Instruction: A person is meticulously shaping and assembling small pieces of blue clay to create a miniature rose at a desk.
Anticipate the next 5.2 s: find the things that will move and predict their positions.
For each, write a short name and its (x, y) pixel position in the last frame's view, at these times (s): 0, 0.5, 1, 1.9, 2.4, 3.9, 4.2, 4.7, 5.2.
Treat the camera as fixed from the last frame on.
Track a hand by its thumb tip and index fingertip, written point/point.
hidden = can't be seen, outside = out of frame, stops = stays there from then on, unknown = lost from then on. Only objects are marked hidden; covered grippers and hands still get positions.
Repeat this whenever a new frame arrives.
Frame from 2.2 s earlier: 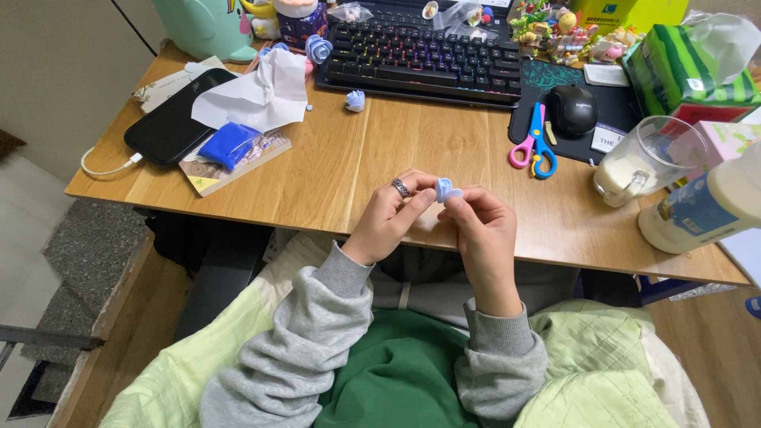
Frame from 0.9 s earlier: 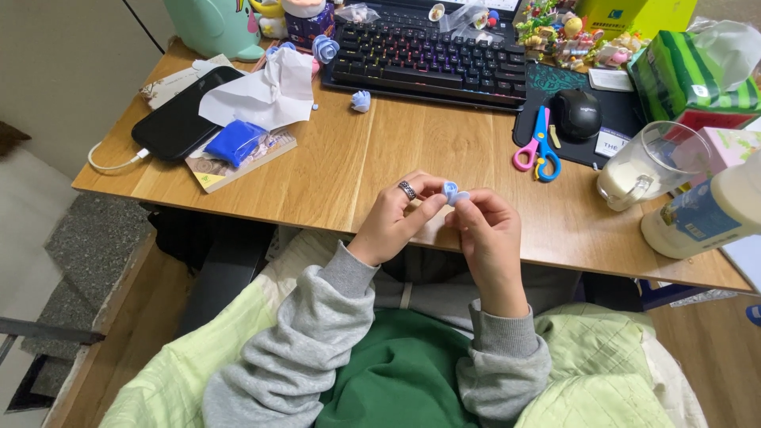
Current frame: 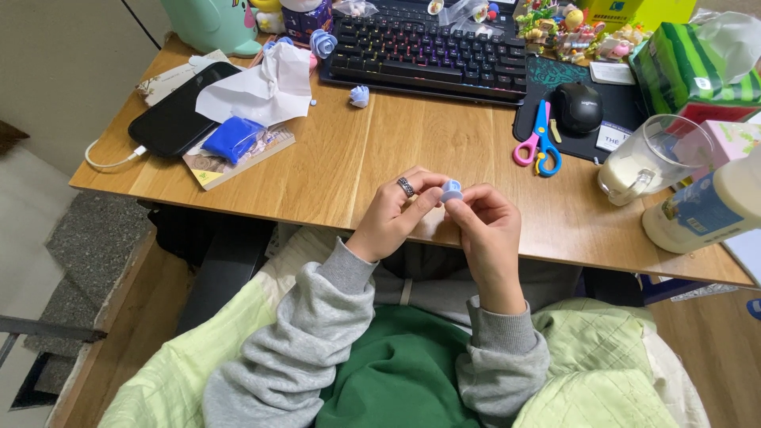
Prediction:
left hand: (440, 189)/(455, 183) (437, 188)/(455, 181) (437, 186)/(457, 186) (440, 184)/(456, 206) (443, 190)/(447, 178) (446, 191)/(452, 169) (448, 190)/(453, 171) stops
right hand: (445, 201)/(455, 201) (443, 199)/(454, 199) (439, 200)/(455, 202) (438, 206)/(452, 180) (442, 200)/(455, 185) (451, 191)/(460, 175) stops

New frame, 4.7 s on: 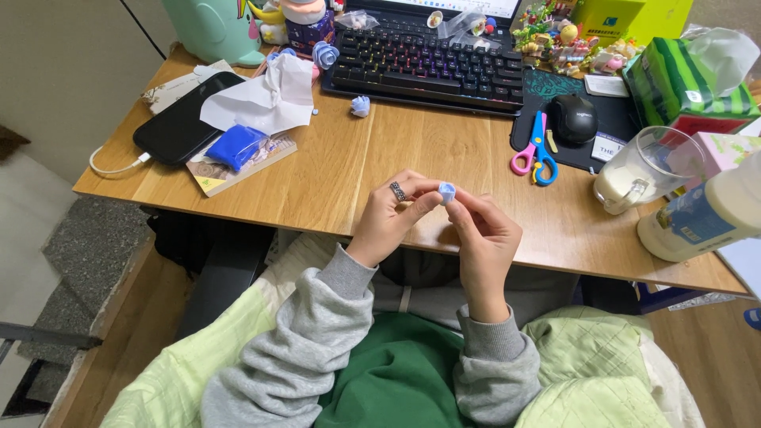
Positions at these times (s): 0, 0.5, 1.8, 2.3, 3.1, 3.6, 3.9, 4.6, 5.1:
light blue clay rosebud: (447, 191) (449, 193) (451, 205) (472, 194) (451, 184) (441, 176) stops
left hand: (446, 199)/(450, 185) (448, 202)/(449, 185) (455, 220)/(456, 189) (456, 219)/(449, 168) (415, 202)/(419, 182) (424, 194)/(413, 195) (431, 193)/(411, 213) (427, 199)/(435, 195) (432, 205)/(433, 199)
right hand: (449, 201)/(457, 185) (450, 201)/(457, 186) (464, 209)/(446, 208) (472, 195)/(461, 195) (442, 182)/(445, 188) (429, 185)/(442, 175) (437, 181)/(452, 165) (435, 199)/(437, 189) (441, 197)/(439, 202)

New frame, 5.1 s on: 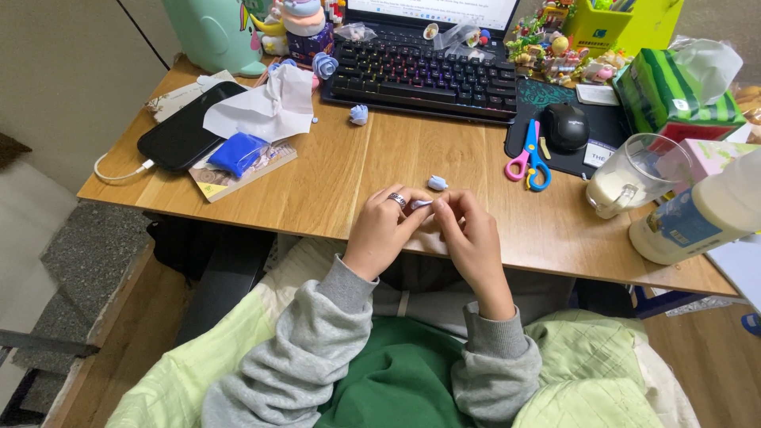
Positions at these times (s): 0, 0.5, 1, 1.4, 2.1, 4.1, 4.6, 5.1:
flattened light blue clay lump: (421, 203) (421, 202) (422, 209) (419, 204) (390, 167) stops
left hand: (429, 209)/(431, 203) (429, 207)/(431, 201) (428, 213)/(435, 203) (427, 208)/(431, 200) (421, 200)/(420, 155) (390, 189)/(373, 206) (395, 189)/(378, 206) (402, 194)/(390, 199)
right hand: (438, 201)/(436, 206) (443, 197)/(436, 231) (434, 206)/(428, 213) (438, 202)/(435, 207) (456, 195)/(449, 201) unknown

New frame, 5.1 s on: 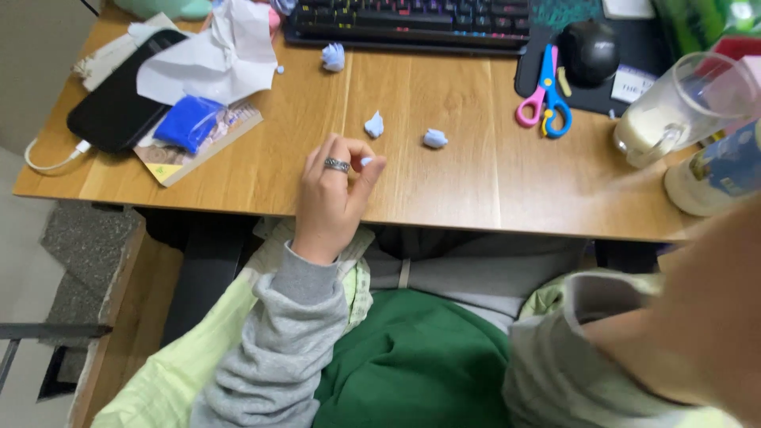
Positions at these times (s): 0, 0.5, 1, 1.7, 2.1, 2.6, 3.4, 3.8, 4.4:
tiny light blue clay ball: (366, 160) (385, 143) (411, 119) (422, 141) (426, 178) (426, 178) (428, 169) (428, 165) hidden
left hand: (382, 162)/(369, 167) (418, 148)/(429, 134) (417, 130)/(402, 80) (426, 144)/(422, 112) (403, 141)/(397, 138) (351, 106)/(331, 140) (409, 167)/(422, 166) (422, 168)/(431, 140) (387, 148)/(382, 118)

